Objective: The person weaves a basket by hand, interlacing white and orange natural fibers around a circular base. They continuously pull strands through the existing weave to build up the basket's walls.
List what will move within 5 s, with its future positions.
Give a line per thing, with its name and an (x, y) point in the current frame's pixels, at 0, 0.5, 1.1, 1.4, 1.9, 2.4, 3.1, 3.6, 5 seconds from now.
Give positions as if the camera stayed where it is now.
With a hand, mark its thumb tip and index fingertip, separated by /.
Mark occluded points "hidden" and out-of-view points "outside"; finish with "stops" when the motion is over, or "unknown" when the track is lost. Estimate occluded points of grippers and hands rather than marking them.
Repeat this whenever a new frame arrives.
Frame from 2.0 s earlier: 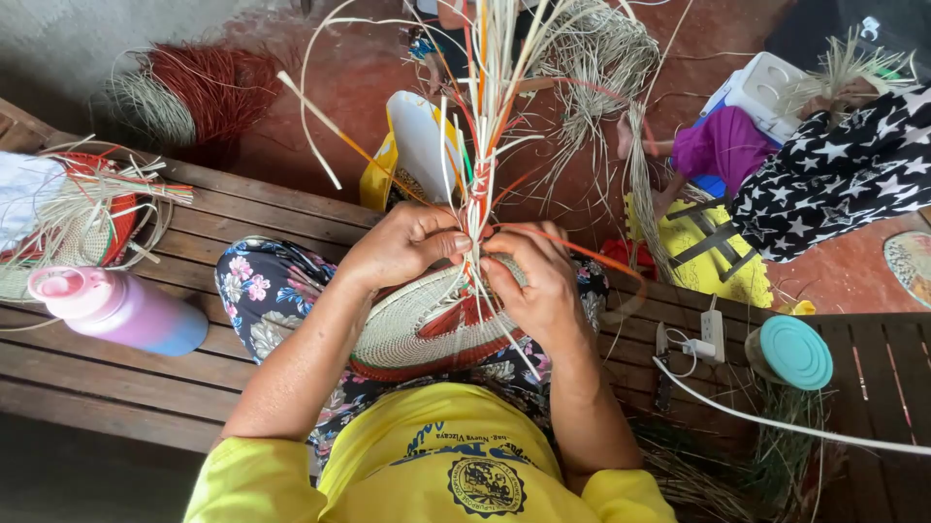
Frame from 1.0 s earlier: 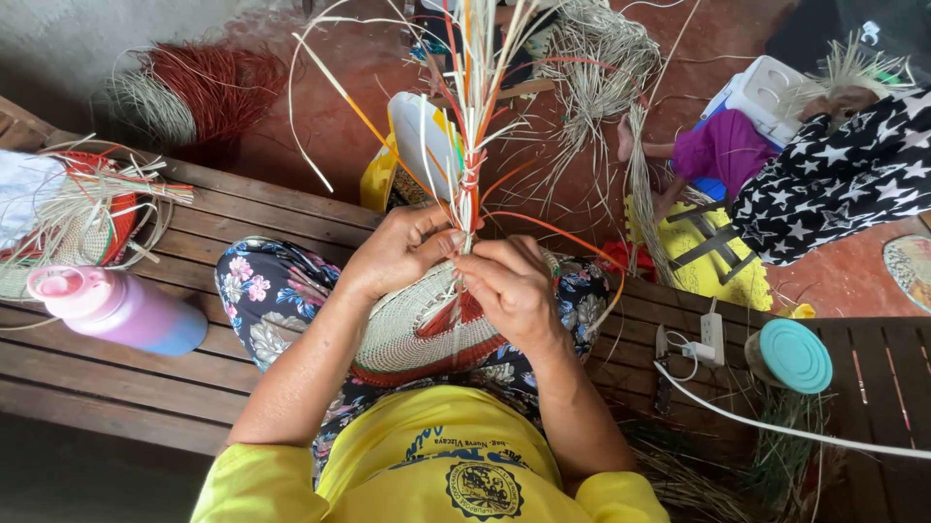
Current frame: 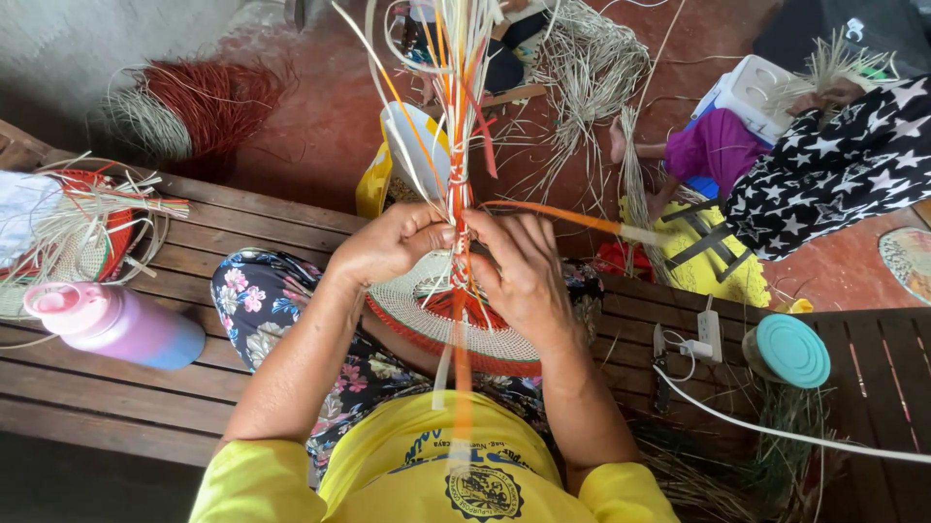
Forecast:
woven white and orange basket with loose fibers: (458, 305) (461, 310) (471, 304) (470, 305) (467, 307) (469, 332) (474, 315) (472, 333) (443, 316)
left hand: (462, 233)/(466, 242) (468, 238)/(476, 251) (470, 227)/(469, 236) (449, 237)/(467, 217) (456, 251)/(462, 258) (456, 245)/(467, 250) (459, 252)/(448, 257) (445, 235)/(442, 253) (439, 238)/(462, 223)
right hand: (466, 252)/(459, 209) (475, 267)/(456, 268) (495, 250)/(485, 231) (475, 250)/(474, 238) (468, 213)/(474, 207) (451, 296)/(440, 293) (450, 238)/(452, 230) (441, 290)/(438, 286) (480, 245)/(475, 242)

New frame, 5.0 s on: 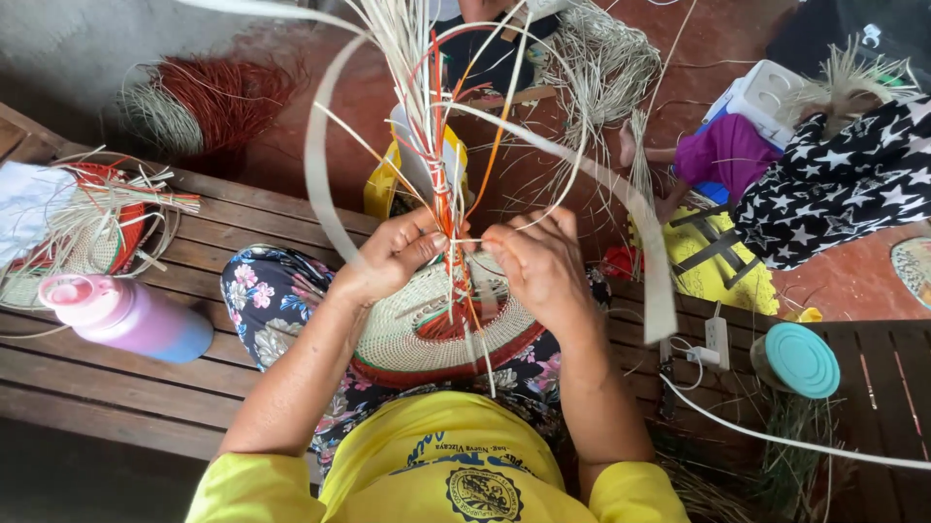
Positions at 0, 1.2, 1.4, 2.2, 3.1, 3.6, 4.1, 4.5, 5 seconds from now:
woven white and orange basket with loose fibers: (451, 317) (442, 319) (439, 318) (439, 316) (467, 302) (437, 289) (473, 307) (474, 313) (475, 316)
left hand: (448, 239)/(472, 225) (466, 241)/(458, 259) (460, 240)/(452, 259) (451, 226)/(434, 254) (467, 234)/(465, 243) (459, 228)/(454, 254) (448, 246)/(451, 248) (444, 236)/(454, 224) (443, 232)/(461, 229)
right hand: (489, 247)/(485, 244) (478, 269)/(466, 249) (463, 263)/(453, 253) (449, 280)/(436, 275) (484, 231)/(468, 205) (441, 310)/(435, 310) (466, 260)/(461, 242) (446, 233)/(438, 229) (449, 264)/(441, 252)

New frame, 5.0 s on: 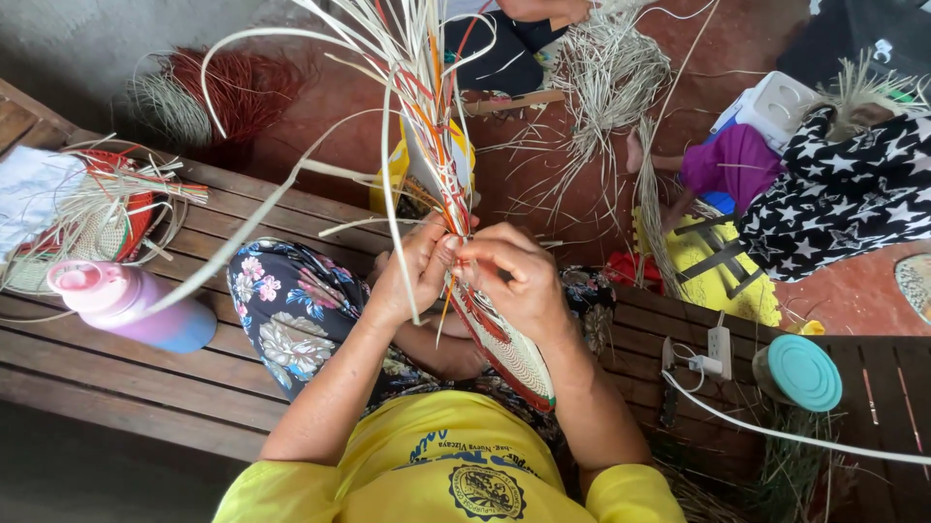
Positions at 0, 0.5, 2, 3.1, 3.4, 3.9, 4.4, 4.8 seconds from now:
woven white and orange basket with loose fibers: (483, 318) (479, 317) (447, 293) (445, 318) (447, 316) (453, 318) stops
left hand: (454, 233)/(472, 231) (449, 234)/(468, 227) (465, 213)/(459, 234) (466, 245)/(475, 242) (470, 241)/(483, 228) (484, 232)/(487, 241) (493, 236)/(504, 210) (484, 227)/(493, 207)
right hand: (459, 265)/(452, 253) (464, 272)/(451, 267) (506, 225)/(495, 198) (479, 247)/(454, 224) (481, 236)/(462, 226) (465, 233)/(468, 208) (510, 222)/(483, 206) (496, 250)/(487, 246)

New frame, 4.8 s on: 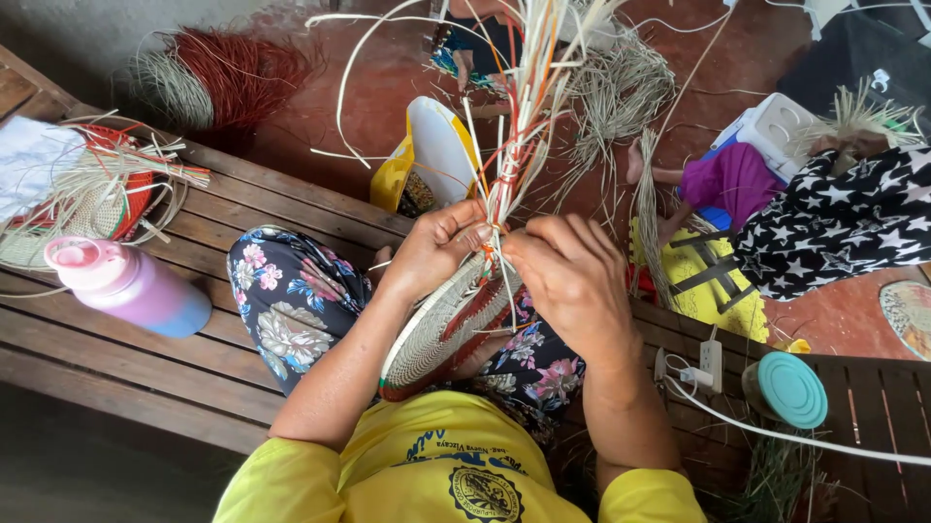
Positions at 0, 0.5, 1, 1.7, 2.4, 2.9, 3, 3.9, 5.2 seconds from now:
left hand: (495, 228)/(505, 208) (496, 229)/(509, 215) (498, 236)/(511, 219) (480, 235)/(488, 231) (481, 238)/(484, 234) (474, 229)/(477, 230) (474, 226)/(478, 229) (482, 239)/(494, 231) (477, 236)/(480, 247)
right hand: (510, 251)/(502, 246) (508, 236)/(496, 201) (505, 231)/(502, 228) (491, 285)/(482, 282) (499, 216)/(505, 203) (489, 226)/(490, 215) (475, 229)/(479, 222) (480, 256)/(464, 254) (483, 257)/(479, 248)

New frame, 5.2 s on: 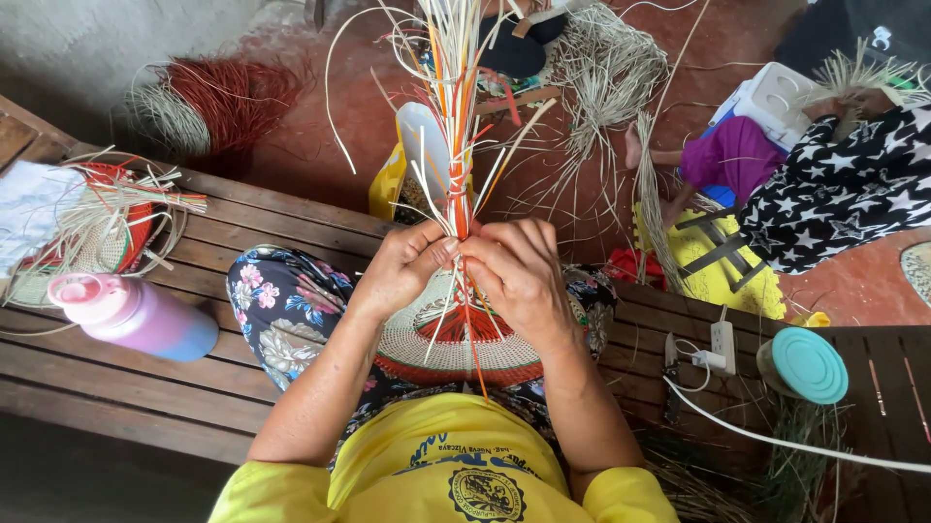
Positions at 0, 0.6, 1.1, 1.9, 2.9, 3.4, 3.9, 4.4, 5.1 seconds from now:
woven white and orange basket with loose fibers: (457, 318) (474, 310) (474, 317) (472, 317) (475, 320) (471, 317) (470, 323) (473, 318) (451, 314)
left hand: (459, 239)/(464, 249) (470, 229)/(486, 220) (452, 247)/(472, 226) (456, 251)/(468, 240) (450, 253)/(456, 260) (460, 243)/(446, 258) (449, 244)/(441, 256) (450, 248)/(438, 262) (457, 244)/(454, 267)
right hand: (464, 259)/(460, 250) (497, 236)/(491, 218) (476, 211)/(484, 220) (468, 261)/(464, 240) (458, 264)/(453, 261) (449, 244)/(450, 227) (466, 288)/(442, 288) (464, 240)/(456, 232) (487, 232)/(487, 230)

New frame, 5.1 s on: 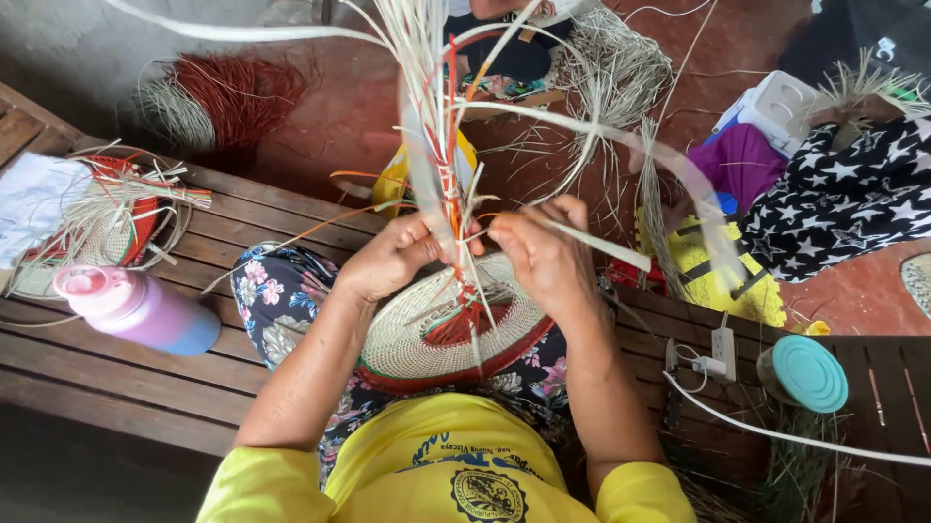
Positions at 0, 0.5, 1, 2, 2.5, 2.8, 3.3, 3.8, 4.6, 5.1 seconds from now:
woven white and orange basket with loose fibers: (455, 315) (449, 320) (428, 324) (457, 315) (455, 318) (457, 320) (445, 323) (463, 315) (463, 313) (435, 303)
left hand: (463, 246)/(460, 268) (462, 247)/(465, 234) (469, 241)/(473, 237) (471, 245)/(475, 241) (468, 240)/(475, 237) (474, 249)/(480, 243) (469, 237)/(467, 255) (479, 246)/(486, 254) (466, 245)/(453, 264) (421, 234)/(422, 233)
right hand: (493, 234)/(493, 233) (474, 237)/(468, 222) (436, 302)/(428, 304) (502, 254)/(496, 264) (479, 247)/(463, 247) (476, 215)/(472, 214) (460, 286)/(453, 283) (476, 273)/(471, 257) (474, 239)/(466, 220) (448, 278)/(432, 275)

